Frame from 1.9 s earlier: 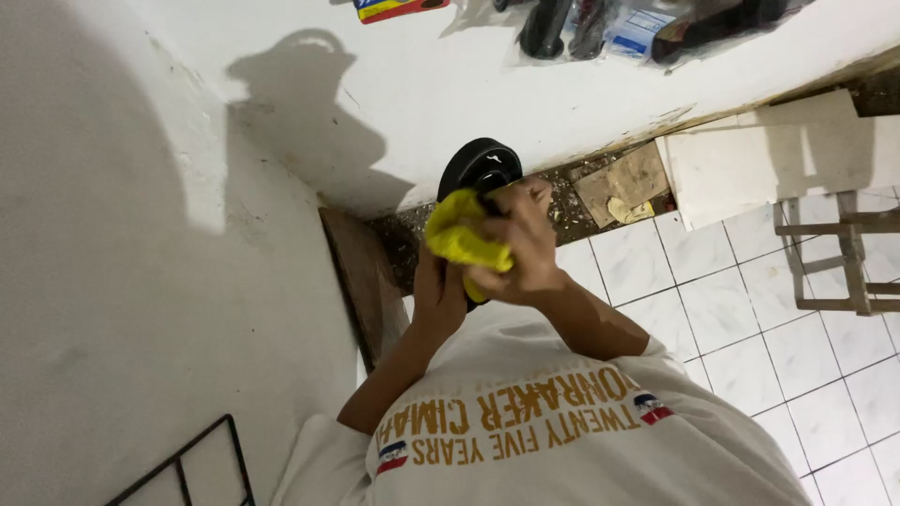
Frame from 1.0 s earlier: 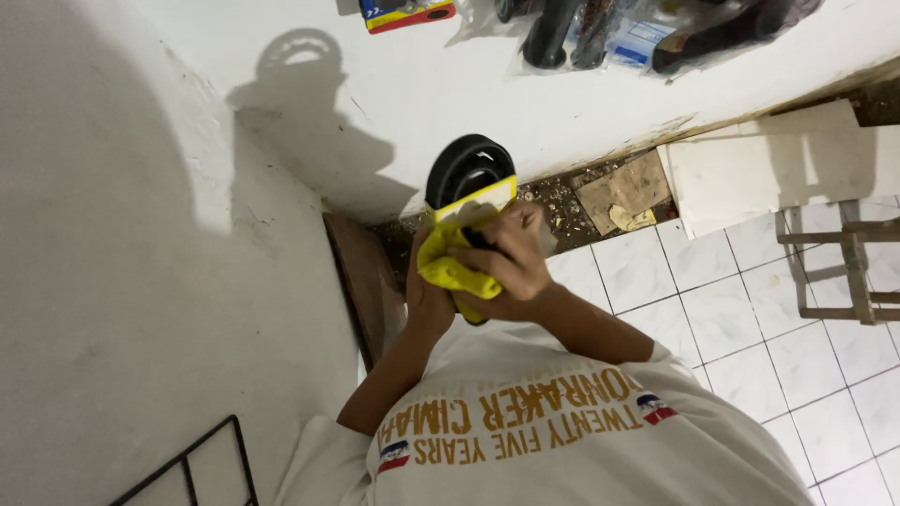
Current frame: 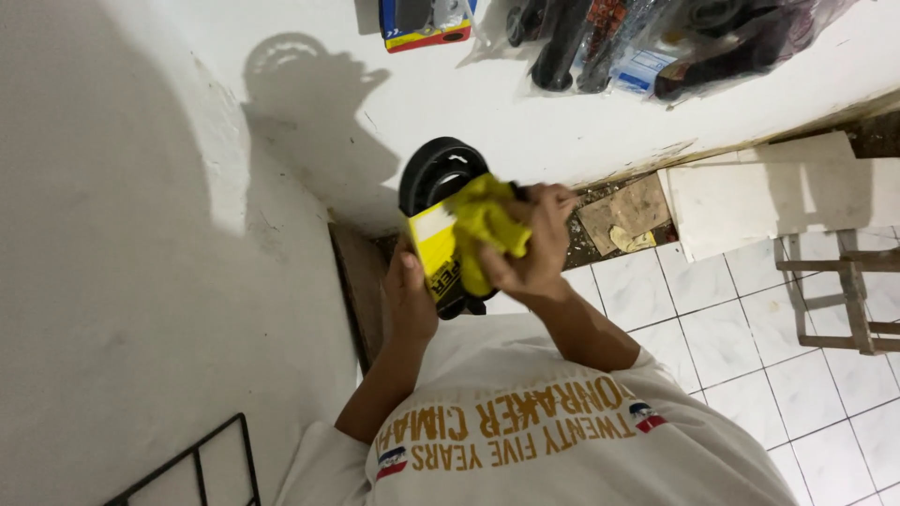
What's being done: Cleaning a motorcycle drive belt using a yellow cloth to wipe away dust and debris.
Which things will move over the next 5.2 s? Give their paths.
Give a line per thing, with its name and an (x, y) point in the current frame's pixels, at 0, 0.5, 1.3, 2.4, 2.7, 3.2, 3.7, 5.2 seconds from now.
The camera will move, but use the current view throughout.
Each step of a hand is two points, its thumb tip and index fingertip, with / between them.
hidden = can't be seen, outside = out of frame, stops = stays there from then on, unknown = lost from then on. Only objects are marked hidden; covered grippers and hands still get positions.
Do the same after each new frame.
black drive belt in yellow cardboard sleeve: (444, 229) (442, 227) (451, 224) (428, 217) (446, 226) (439, 227) (415, 218) (400, 215)
yellow cloth with black trim: (487, 228) (502, 225) (496, 224) (480, 250) (494, 218) (485, 236) (451, 293) (484, 243)
left hand: (407, 257)/(429, 236) (402, 249)/(423, 223) (412, 245)/(424, 221) (385, 245)/(410, 228) (413, 253)/(429, 220) (398, 251)/(422, 230) (369, 245)/(395, 217) (363, 249)/(392, 234)
right hand: (479, 240)/(499, 213) (500, 231)/(515, 204) (483, 234)/(501, 205) (482, 254)/(490, 225) (475, 226)/(497, 201) (485, 235)/(499, 209) (452, 281)/(462, 265) (478, 260)/(480, 226)

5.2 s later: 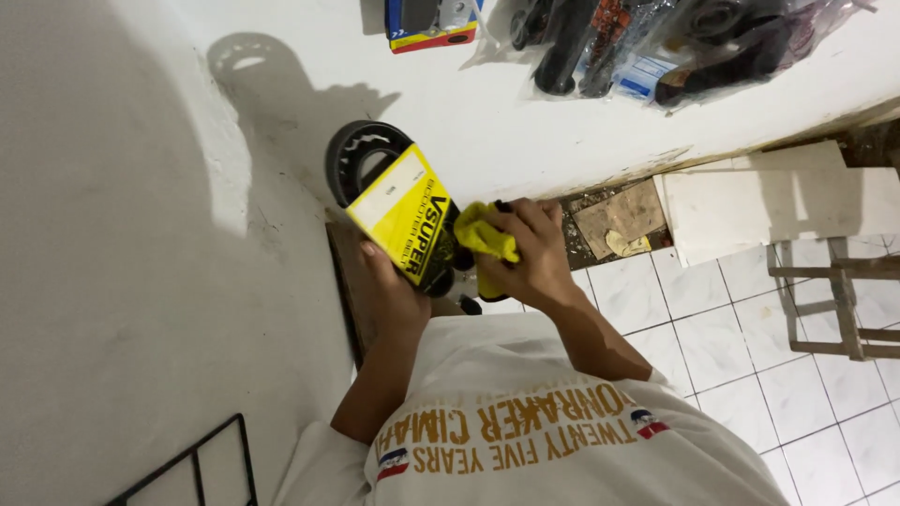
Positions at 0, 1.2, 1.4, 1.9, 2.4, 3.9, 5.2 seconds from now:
black drive belt in yellow cardboard sleeve: (402, 214) (414, 219) (443, 225) (455, 233) (466, 217) (485, 210) (420, 223)
yellow cloth with black trim: (485, 243) (454, 283) (486, 220) (494, 220) (463, 260) (475, 256) (474, 254)
left hand: (365, 246)/(393, 232) (365, 246)/(391, 222) (407, 248)/(420, 225) (427, 252)/(437, 223) (430, 256)/(441, 228) (449, 261)/(455, 238) (377, 250)/(410, 220)
right hand: (478, 260)/(482, 226) (447, 308)/(439, 282) (480, 237)/(487, 201) (485, 234)/(490, 201) (440, 261)/(455, 244) (473, 247)/(483, 225) (472, 245)/(492, 217)

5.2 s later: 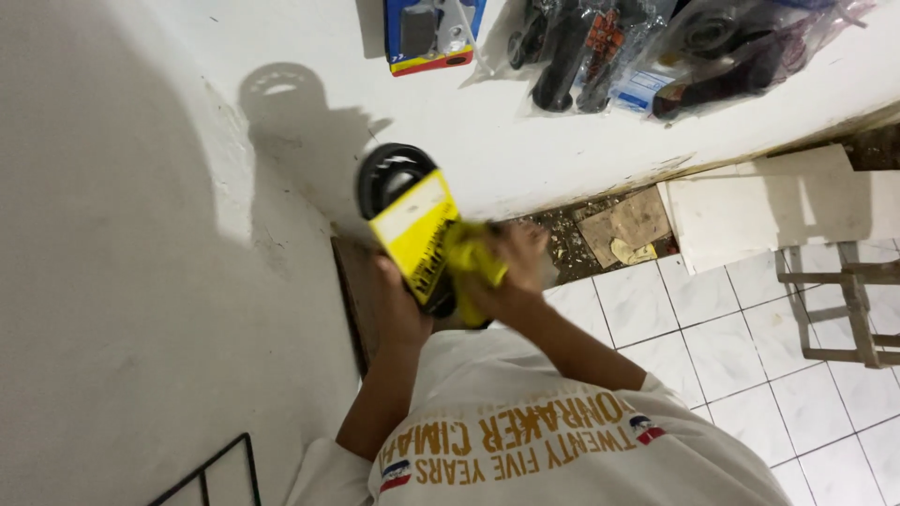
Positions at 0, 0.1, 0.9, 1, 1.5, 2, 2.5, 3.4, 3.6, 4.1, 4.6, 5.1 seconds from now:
black drive belt in yellow cardboard sleeve: (418, 233) (413, 228) (398, 228) (402, 231) (388, 237) (400, 243) (450, 263) (450, 279) (454, 285) (468, 301) (475, 307) (452, 286)
yellow cloth with black trim: (472, 263) (439, 303) (478, 268) (479, 275) (447, 326) (443, 332) (476, 264) (494, 288) (507, 273) (538, 253) (541, 257) (508, 286)
left hand: (376, 261)/(408, 231) (369, 258)/(408, 233) (360, 258)/(399, 228) (365, 252)/(407, 225) (355, 266)/(397, 212) (381, 243)/(413, 230) (441, 263)/(431, 220) (435, 254)/(433, 227) (440, 261)/(433, 232) (465, 285)/(453, 250) (469, 285)/(461, 263) (441, 258)/(441, 252)
right hand: (470, 254)/(490, 226) (440, 312)/(445, 264) (474, 272)/(476, 242) (479, 275)/(482, 242) (450, 336)/(444, 304) (439, 351)/(438, 325) (456, 258)/(469, 233) (468, 286)/(478, 274) (502, 274)/(495, 242) (528, 236)/(508, 212) (525, 237)/(508, 215) (490, 309)/(507, 280)

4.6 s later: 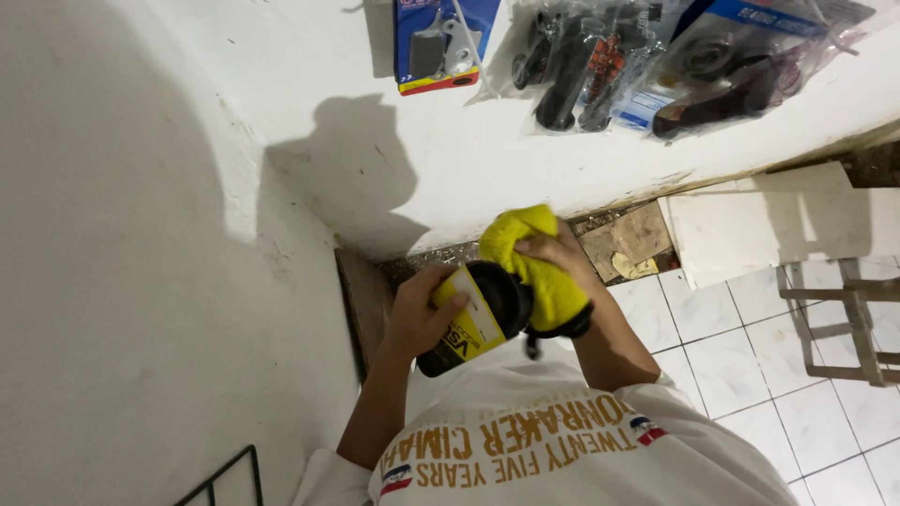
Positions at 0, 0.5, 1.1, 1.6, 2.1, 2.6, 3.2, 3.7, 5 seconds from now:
black drive belt in yellow cardboard sleeve: (471, 316) (448, 296) (477, 339) (456, 305) (469, 329) (466, 317) (465, 323) (480, 340) (488, 352)
yellow cloth with black trim: (536, 267) (500, 293) (500, 272) (531, 264) (531, 271) (537, 268) (532, 266) (529, 272) (517, 280)
left hand: (465, 294)/(457, 273) (437, 268)/(438, 262) (485, 324)/(480, 294) (450, 281)/(442, 272) (475, 310)/(464, 289) (465, 295)/(454, 287) (469, 300)/(459, 279) (489, 321)/(477, 303) (496, 335)/(492, 306)
right hand: (519, 247)/(503, 226) (483, 316)/(499, 287) (510, 286)/(495, 264) (512, 253)/(511, 236) (522, 260)/(504, 233) (524, 258)/(503, 231) (522, 249)/(517, 222) (515, 296)/(505, 275) (508, 282)/(495, 279)

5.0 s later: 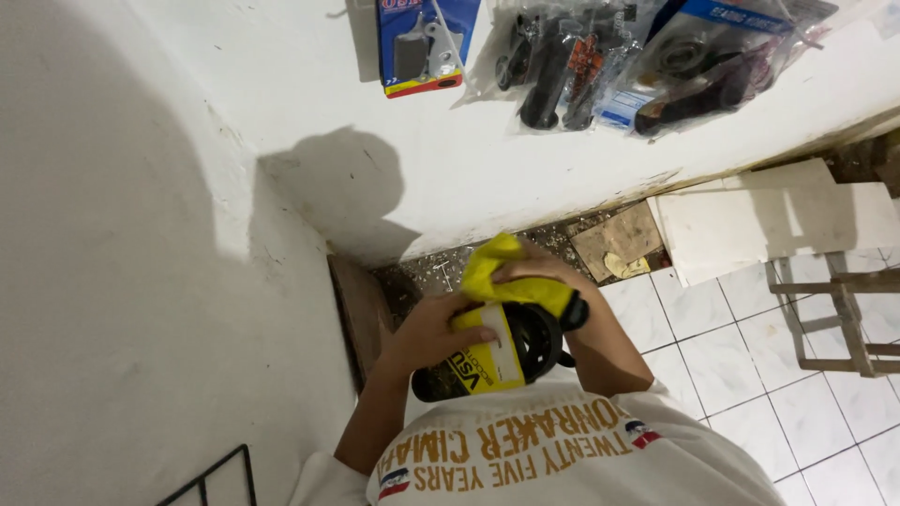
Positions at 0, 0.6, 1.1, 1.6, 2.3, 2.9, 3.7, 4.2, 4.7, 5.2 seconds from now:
black drive belt in yellow cardboard sleeve: (485, 353) (452, 291) (483, 349) (462, 311) (484, 355) (460, 300) (484, 363) (467, 314) (475, 341) (489, 359)
yellow cloth with black trim: (513, 281) (495, 305) (517, 284) (537, 274) (512, 288) (521, 276) (502, 296) (539, 268) (533, 279) (513, 302)
left hand: (493, 336)/(488, 307) (435, 264)/(444, 268) (492, 338)/(483, 309) (459, 284)/(457, 282) (494, 341)/(490, 312) (451, 270)/(456, 269) (495, 349)/(492, 315) (463, 289)/(456, 285) (480, 329)/(470, 306) (501, 342)/(471, 278)
right hand: (504, 284)/(491, 280) (482, 305)/(490, 279) (503, 282)/(492, 269) (528, 270)/(517, 243) (517, 305)/(501, 291) (511, 277)/(536, 235) (482, 302)/(461, 278) (517, 262)/(517, 233) (521, 269)/(512, 230) (500, 316)/(481, 292)

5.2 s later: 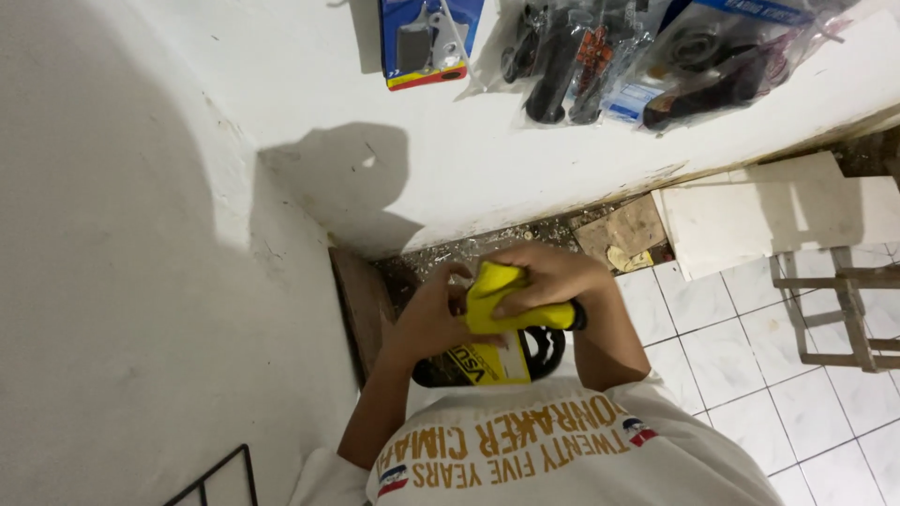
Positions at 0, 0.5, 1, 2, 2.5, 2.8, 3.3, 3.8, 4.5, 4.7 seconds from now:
black drive belt in yellow cardboard sleeve: (488, 357) (473, 312) (470, 321) (478, 324) (431, 282) (460, 303) (457, 304) (449, 281) (457, 276) (431, 258)
yellow cloth with black trim: (512, 301) (540, 257) (530, 267) (534, 277) (464, 325) (505, 252) (485, 268) (473, 300) (501, 302) (463, 344)
left hand: (500, 341)/(470, 276) (469, 292)/(463, 287) (470, 301)/(464, 292) (476, 310)/(451, 298) (398, 258)/(434, 265) (447, 268)/(465, 282) (441, 265)/(469, 274) (429, 253)/(462, 259) (439, 261)/(457, 258) (409, 249)/(439, 249)
right hand: (499, 314)/(480, 290) (529, 257)/(537, 227) (520, 250)/(526, 215) (515, 292)/(503, 264) (458, 323)/(466, 292) (484, 251)/(504, 234) (467, 291)/(493, 256) (456, 313)/(467, 283) (481, 301)/(493, 269) (452, 357)/(455, 329)

